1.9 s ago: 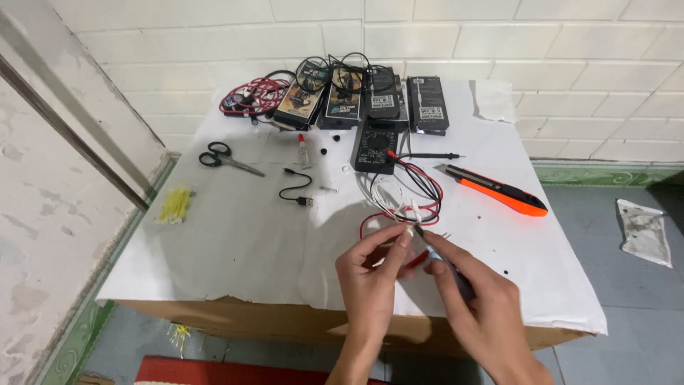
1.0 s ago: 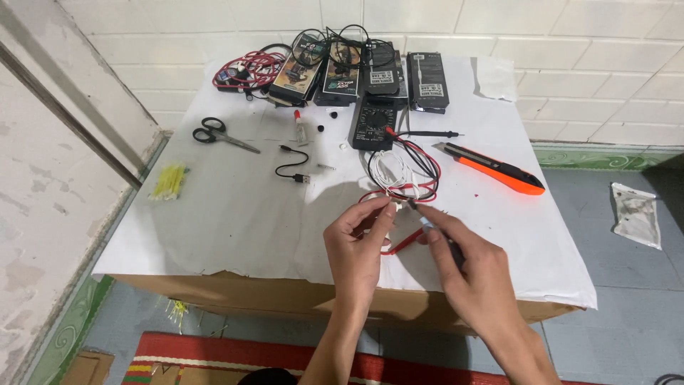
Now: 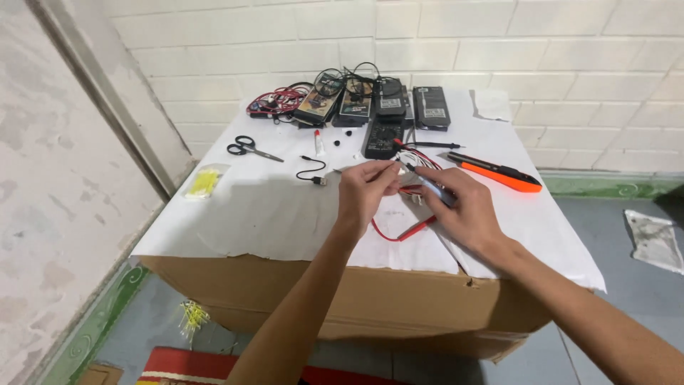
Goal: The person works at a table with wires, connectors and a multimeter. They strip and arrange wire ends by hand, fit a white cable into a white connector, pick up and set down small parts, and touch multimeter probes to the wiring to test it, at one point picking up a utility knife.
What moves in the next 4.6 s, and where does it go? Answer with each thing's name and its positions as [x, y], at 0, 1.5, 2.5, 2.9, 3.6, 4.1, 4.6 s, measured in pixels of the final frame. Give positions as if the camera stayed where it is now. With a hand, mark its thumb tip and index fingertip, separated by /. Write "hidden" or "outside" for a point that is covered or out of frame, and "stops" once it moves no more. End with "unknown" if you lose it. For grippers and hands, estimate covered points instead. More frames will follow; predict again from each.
white wired earphones: [407, 179] [395, 167] stops
small light-blue handled knife: [431, 185] [423, 169] [421, 176] stops
left hand: [399, 169]/[395, 165] [384, 156]/[386, 149] [389, 166]/[389, 153] [387, 161]/[388, 152] [386, 157]/[387, 151] stops
right hand: [423, 192]/[418, 169] [415, 174]/[406, 157] [416, 180]/[407, 165] [414, 180]/[406, 167] [413, 185]/[405, 171] [415, 179]/[407, 164] [415, 177]/[407, 160]

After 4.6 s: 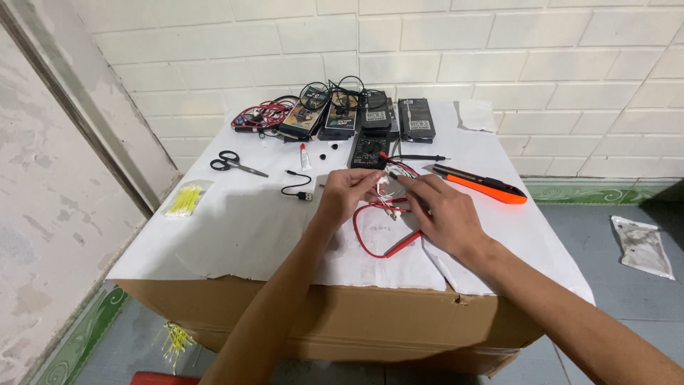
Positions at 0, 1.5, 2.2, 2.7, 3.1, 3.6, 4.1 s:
left hand: [379, 176]/[380, 174] [387, 191]/[385, 171] [387, 195]/[383, 167] [383, 186]/[374, 153] [380, 185]/[369, 153] [383, 191]/[372, 140] [386, 191]/[385, 152]

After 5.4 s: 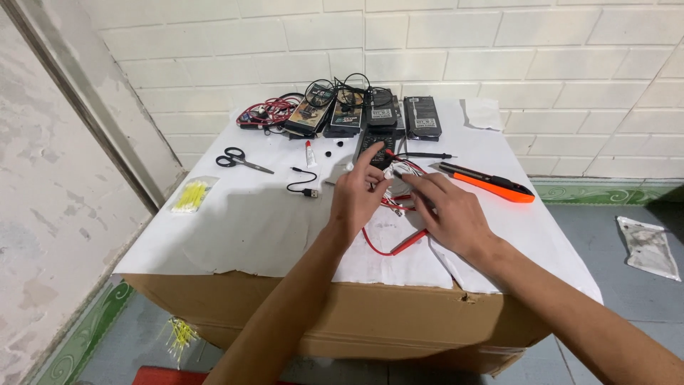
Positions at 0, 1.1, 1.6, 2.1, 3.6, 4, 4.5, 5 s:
left hand: [386, 183]/[381, 142] [390, 186]/[384, 147] [386, 188]/[386, 148] [389, 183]/[390, 148] [390, 187]/[389, 176] [389, 180]/[388, 171] [390, 166]/[389, 165] [391, 167]/[389, 167]
right hand: [414, 198]/[404, 178] [412, 202]/[405, 188] [411, 204]/[404, 194] [412, 201]/[405, 186] [415, 201]/[407, 189] [416, 198]/[408, 177] [415, 200]/[406, 184] [414, 200]/[405, 184]

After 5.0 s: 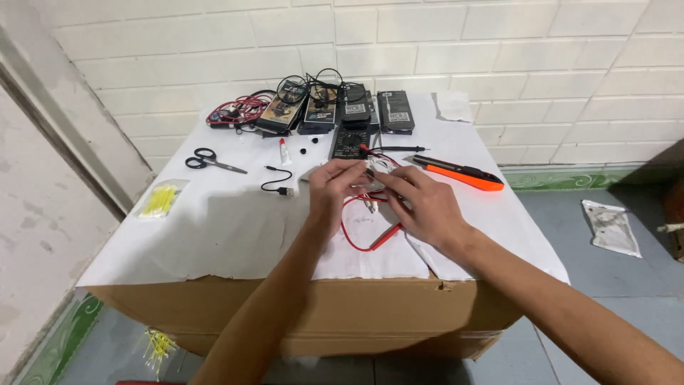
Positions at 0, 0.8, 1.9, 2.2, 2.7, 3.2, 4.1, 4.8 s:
left hand: [364, 162]/[363, 163] [361, 162]/[361, 162] [362, 168]/[364, 164] [364, 171]/[361, 164] [362, 169]/[365, 164] [360, 167]/[363, 158] [379, 182]/[372, 165] [368, 166]/[368, 161]

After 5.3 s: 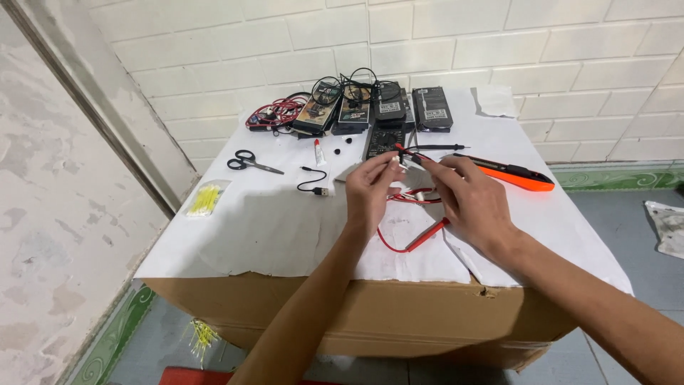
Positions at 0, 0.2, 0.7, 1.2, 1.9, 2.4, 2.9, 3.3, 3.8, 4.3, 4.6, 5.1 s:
small light-blue handled knife: [433, 176] [431, 177] [433, 179] [458, 175] [461, 169] [465, 166] [481, 199] stops
clear bag of yellow cotton swabs: [205, 199] [205, 199] [205, 199] [205, 199] [205, 199] [272, 188] [349, 174] [422, 162] [422, 170] [416, 183] [413, 190] [412, 176]
left hand: [396, 161]/[395, 154] [410, 172]/[406, 156] [412, 176]/[407, 160] [405, 172]/[399, 160] [275, 145]/[219, 124] [217, 170]/[203, 176] [425, 163]/[429, 143] [454, 183]/[429, 144] [451, 192]/[434, 148] [430, 202]/[427, 153] [429, 196]/[421, 173] [439, 192]/[423, 161]
right hand: [441, 179]/[425, 163] [438, 181]/[423, 166] [440, 187]/[423, 173] [452, 171]/[449, 153] [452, 167]/[456, 143] [456, 166]/[457, 143] [461, 131]/[442, 168] [451, 154]/[440, 165] [458, 167]/[450, 176] [432, 192]/[425, 182] [431, 193]/[427, 188] [443, 173]/[438, 165]

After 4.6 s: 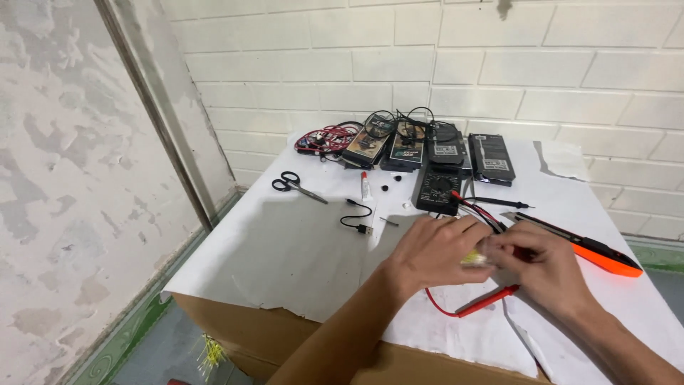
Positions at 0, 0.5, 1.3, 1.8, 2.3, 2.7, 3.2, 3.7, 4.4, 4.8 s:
white wired earphones: [481, 247] [481, 247] [481, 247] [481, 247] [498, 245] [500, 225] [501, 231] [499, 231] [495, 233] [504, 240]
clear bag of yellow cotton swabs: [476, 257] [483, 248] [268, 227] stops
single yellow cotton swab: hidden hidden [535, 227] [502, 239] [503, 233] [497, 219] [491, 226] [493, 223] [489, 229] [486, 236]
left hand: [488, 263]/[480, 234] [509, 268]/[488, 224] [260, 192]/[253, 205] [454, 231]/[458, 223] [481, 258]/[482, 246] [474, 216]/[482, 206] [477, 221]/[481, 209] [479, 216]/[484, 209] [472, 213]/[479, 222] [480, 211]/[481, 241]
right hand: [489, 257]/[484, 250] [509, 241]/[504, 231] [541, 204]/[529, 199] [513, 222]/[504, 207] [501, 242]/[502, 238] [504, 240]/[501, 228] [499, 243]/[494, 228] [502, 240]/[496, 229] [502, 237]/[500, 232] [499, 242]/[496, 235]

